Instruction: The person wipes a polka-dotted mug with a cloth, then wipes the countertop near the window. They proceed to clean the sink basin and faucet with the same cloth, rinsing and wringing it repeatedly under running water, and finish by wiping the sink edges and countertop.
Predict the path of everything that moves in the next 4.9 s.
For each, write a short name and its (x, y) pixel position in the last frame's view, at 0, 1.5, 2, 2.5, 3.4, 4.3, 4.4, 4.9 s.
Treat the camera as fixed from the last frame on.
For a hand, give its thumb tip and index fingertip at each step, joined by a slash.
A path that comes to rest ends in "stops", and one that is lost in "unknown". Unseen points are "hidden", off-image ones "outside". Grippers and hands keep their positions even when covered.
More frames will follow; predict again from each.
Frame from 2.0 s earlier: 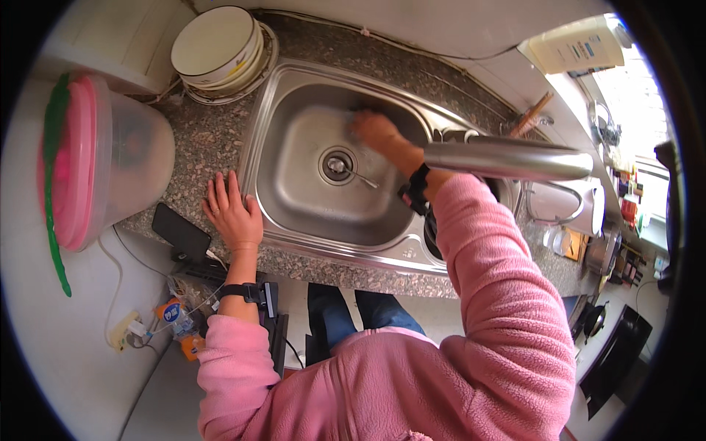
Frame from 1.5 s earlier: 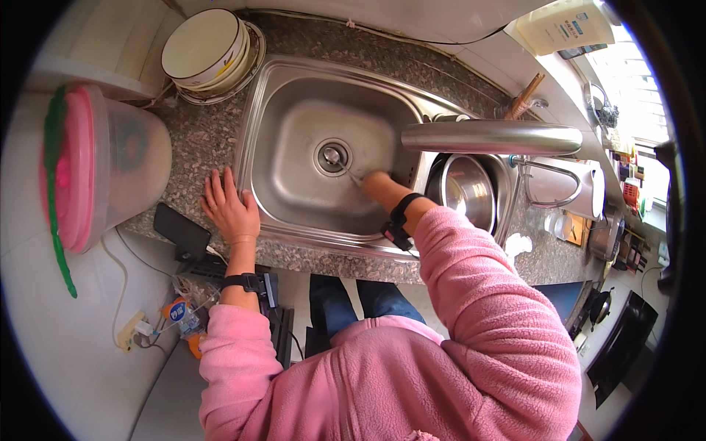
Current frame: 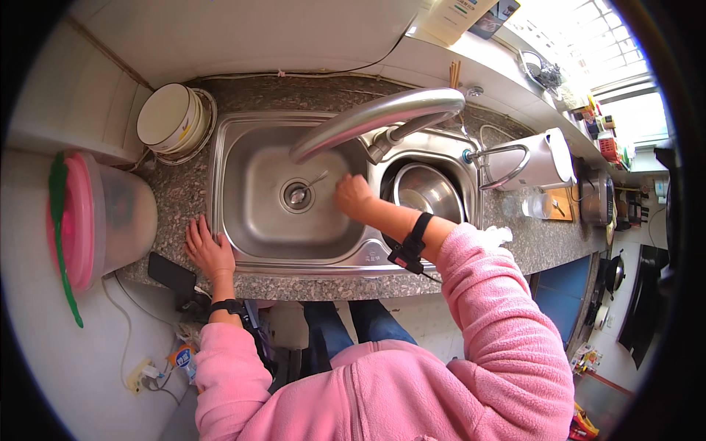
light blue-green cloth: hidden hidden (301, 148) (311, 161) (293, 207) (274, 227) (272, 223) (321, 242)
right hand: (344, 204)/(345, 200) (327, 157)/(318, 147) (307, 173)/(305, 164) (314, 187)/(314, 175) (308, 224)/(298, 220) (291, 241)/(284, 247) (276, 239)/(269, 242) (335, 253)/(340, 250)

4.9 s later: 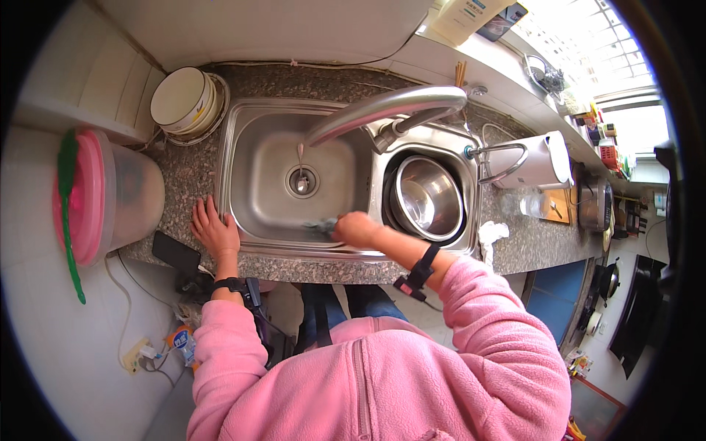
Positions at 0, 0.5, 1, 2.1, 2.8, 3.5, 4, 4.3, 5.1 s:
light blue-green cloth: (323, 227) (333, 191) (346, 179) (356, 131) (340, 156) stops
metal spoon: (301, 168) (301, 168) (301, 168) (302, 174) (294, 156) (282, 140) (281, 142) (286, 148) (289, 166)
left hand: (224, 216)/(209, 197) (225, 214)/(209, 196) (223, 213)/(209, 195) (304, 153)/(303, 149) (278, 143)/(275, 142) (267, 143)/(265, 145) (271, 136)/(268, 135) (277, 149)/(275, 152) (308, 158)/(302, 153)
right hand: (337, 238)/(342, 236) (340, 204)/(339, 205) (361, 184)/(352, 169) (360, 162)/(362, 136) (261, 242)/(260, 256) (293, 212)/(298, 207) (264, 260)/(268, 258) (283, 237)/(278, 245) (364, 145)/(362, 136)

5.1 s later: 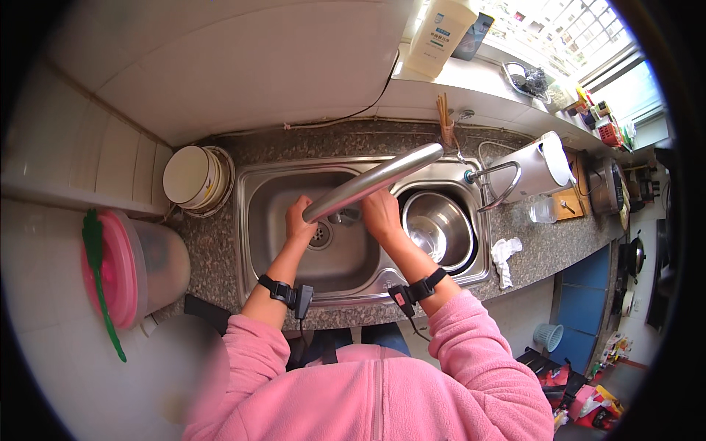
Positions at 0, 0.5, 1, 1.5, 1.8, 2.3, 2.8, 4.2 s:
light blue-green cloth: (345, 216) (345, 216) (345, 216) (345, 216) (345, 216) (345, 216) (345, 216) (344, 195)
metal spoon: (302, 221) (305, 230) (305, 242) (313, 251) (317, 249) (311, 238) hidden (309, 253)
left hand: (318, 211)/(311, 207) (297, 237)/(303, 235) (300, 249)/(304, 248) (310, 249)/(314, 252) (311, 245)/(318, 254) (311, 244)/(320, 250) (309, 229)/(316, 232) (310, 233)/(316, 235)
right hand: (366, 195)/(362, 187) (301, 230)/(295, 232) (311, 221)/(305, 223) (318, 225)/(313, 229) (305, 227)/(308, 232) (307, 239)/(302, 248) (313, 239)/(314, 246) (335, 206)/(343, 197)

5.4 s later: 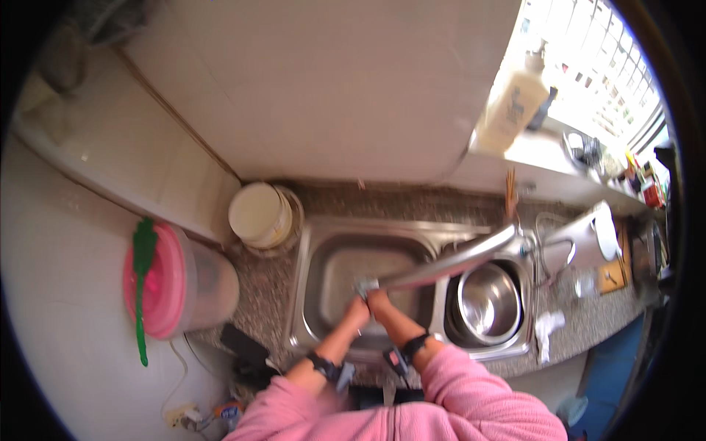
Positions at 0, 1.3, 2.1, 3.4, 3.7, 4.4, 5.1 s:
light blue-green cloth: (366, 288) (374, 289) (375, 298) (399, 307) (399, 307) (399, 307) (391, 302)
left hand: (368, 296)/(368, 297) (363, 277)/(364, 282) (359, 282)/(362, 284) (368, 286)/(371, 286) (367, 285)/(369, 284) (364, 294)/(364, 295) (353, 299)/(353, 303)
right hand: (363, 282)/(361, 276) (361, 294)/(367, 295) (365, 303)/(369, 303) (401, 293)/(405, 284) (425, 267)/(424, 257) (399, 271)/(405, 274) (391, 293)/(392, 291)

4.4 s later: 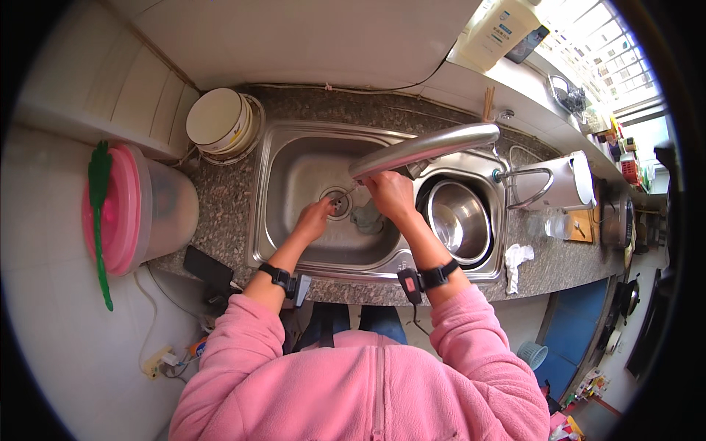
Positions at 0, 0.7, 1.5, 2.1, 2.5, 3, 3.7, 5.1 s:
light blue-green cloth: (367, 217) (358, 215) (385, 167) (341, 201) (329, 184) (322, 195) (331, 205) (350, 212)
metal spoon: (333, 203) (317, 199) (315, 207) (343, 193) stops
metal faucet lever: (393, 173) (401, 165) (411, 156) hidden hidden hidden hidden (406, 162)
left hand: (329, 207)/(329, 208) (318, 212)/(318, 216) (327, 209)/(318, 196) (331, 185)/(333, 183) (319, 180)/(317, 178) (325, 189)/(337, 188) (316, 196)/(326, 194) (339, 230)/(351, 203)
right hand: (367, 179)/(373, 184) (357, 205)/(359, 204) (392, 173)/(401, 152) (350, 179)/(341, 166) (333, 195)/(334, 185) (314, 199)/(322, 192) (344, 176)/(346, 174) (351, 190)/(336, 196)

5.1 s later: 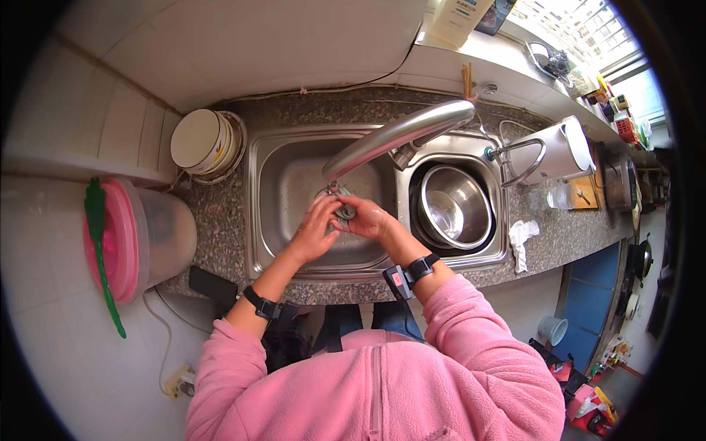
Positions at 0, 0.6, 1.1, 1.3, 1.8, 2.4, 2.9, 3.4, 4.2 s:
light blue-green cloth: (343, 212) (333, 212) (337, 202) (334, 214) (332, 223) (347, 209) (349, 225) (355, 223) (363, 179)
metal spoon: (333, 194) (333, 194) (333, 194) (333, 194) (333, 194) (333, 194) (331, 207) (324, 205) (318, 208)
left hand: (335, 231)/(342, 203) (331, 216)/(326, 217) (335, 219)/(331, 209) (323, 221)/(336, 204) (330, 229)/(327, 230) (352, 221)/(334, 233) (330, 206)/(328, 210) (328, 201)/(328, 205) (317, 211)/(324, 219)
right hand: (342, 190)/(328, 198) (335, 211)/(337, 202) (345, 210)/(353, 200) (329, 230)/(339, 233) (334, 218)/(337, 214) (344, 205)/(346, 201) (355, 226)/(362, 219) (358, 212)/(360, 209) (336, 199)/(333, 182)

